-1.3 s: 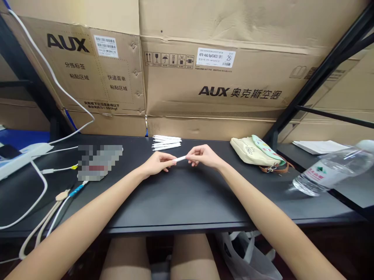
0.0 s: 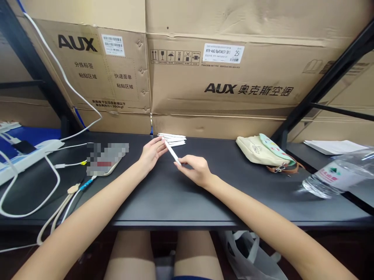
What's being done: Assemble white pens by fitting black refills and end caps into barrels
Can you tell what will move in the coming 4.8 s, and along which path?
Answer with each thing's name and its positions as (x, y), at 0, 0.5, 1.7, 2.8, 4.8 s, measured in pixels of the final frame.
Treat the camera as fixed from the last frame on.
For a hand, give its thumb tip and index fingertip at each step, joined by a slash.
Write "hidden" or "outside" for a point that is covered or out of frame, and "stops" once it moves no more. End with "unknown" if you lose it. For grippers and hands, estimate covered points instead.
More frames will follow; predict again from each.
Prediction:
bunch of white pens: (174, 139) (174, 139) (169, 137) (170, 145) (180, 146)
left hand: (165, 141)/(164, 137) (164, 142)/(162, 140) (169, 145)/(167, 135) (171, 154)/(169, 146) (192, 149)/(185, 136)
right hand: (176, 163)/(178, 168) (184, 153)/(183, 154) (174, 147)/(175, 141) (174, 153)/(174, 146) unknown

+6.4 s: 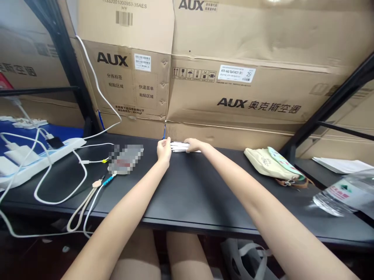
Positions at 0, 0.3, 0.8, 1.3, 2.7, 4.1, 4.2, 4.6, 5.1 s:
white pen barrel: hidden hidden hidden (185, 155) (189, 160) (189, 162) (189, 161) (186, 163) (181, 166)
left hand: (169, 138)/(169, 141) (171, 140)/(170, 142) (173, 145)/(171, 143) (190, 159)/(194, 156) (201, 159)/(195, 169) (197, 161)/(196, 169) (197, 161)/(195, 168) (195, 160)/(196, 167) (192, 161)/(198, 159)
right hand: (188, 151)/(183, 145) (182, 155)/(180, 148) (190, 154)/(189, 155) (191, 151)/(194, 155) (199, 160)/(199, 159) (201, 156)/(201, 156) (202, 157)/(202, 156) (204, 154)/(202, 149) (204, 145)/(207, 149)

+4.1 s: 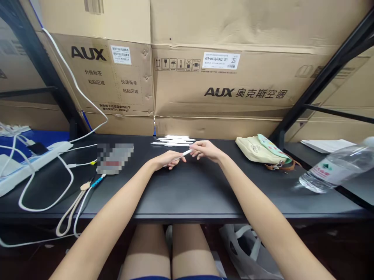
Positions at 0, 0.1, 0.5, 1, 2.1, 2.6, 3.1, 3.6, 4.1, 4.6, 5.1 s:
white pen barrel: (177, 157) (177, 156) (174, 159) (170, 162) (167, 158) (167, 157) (166, 156) (164, 155) (158, 157) hidden hidden
left hand: (185, 155)/(185, 163) (185, 155)/(184, 163) (184, 154)/(185, 161) (181, 156)/(186, 153) (180, 151)/(182, 148) (179, 151)/(181, 147) (184, 156)/(185, 155) (178, 153)/(180, 152) (173, 155)/(173, 155) (169, 152)/(172, 144) (178, 151)/(182, 151)
right hand: (189, 149)/(190, 150) (190, 151)/(191, 150) (191, 148)/(190, 143) (192, 139)/(195, 143) (196, 155)/(198, 150) (195, 158)/(194, 152) (183, 152)/(184, 152) (185, 151)/(185, 150) (198, 161)/(196, 160) (196, 160)/(195, 157) (186, 144)/(177, 147)

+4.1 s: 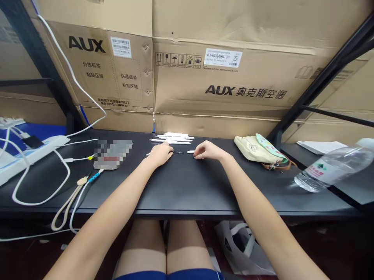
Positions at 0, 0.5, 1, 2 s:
white pen end cap: (192, 152) (192, 152) (187, 157) (176, 167)
left hand: (172, 152)/(172, 153) (168, 149)/(171, 141) (177, 148)/(181, 148) (155, 151)/(159, 145)
right hand: (196, 159)/(194, 158) (195, 158)/(194, 155) (185, 141)/(176, 145) (176, 150)/(179, 151)

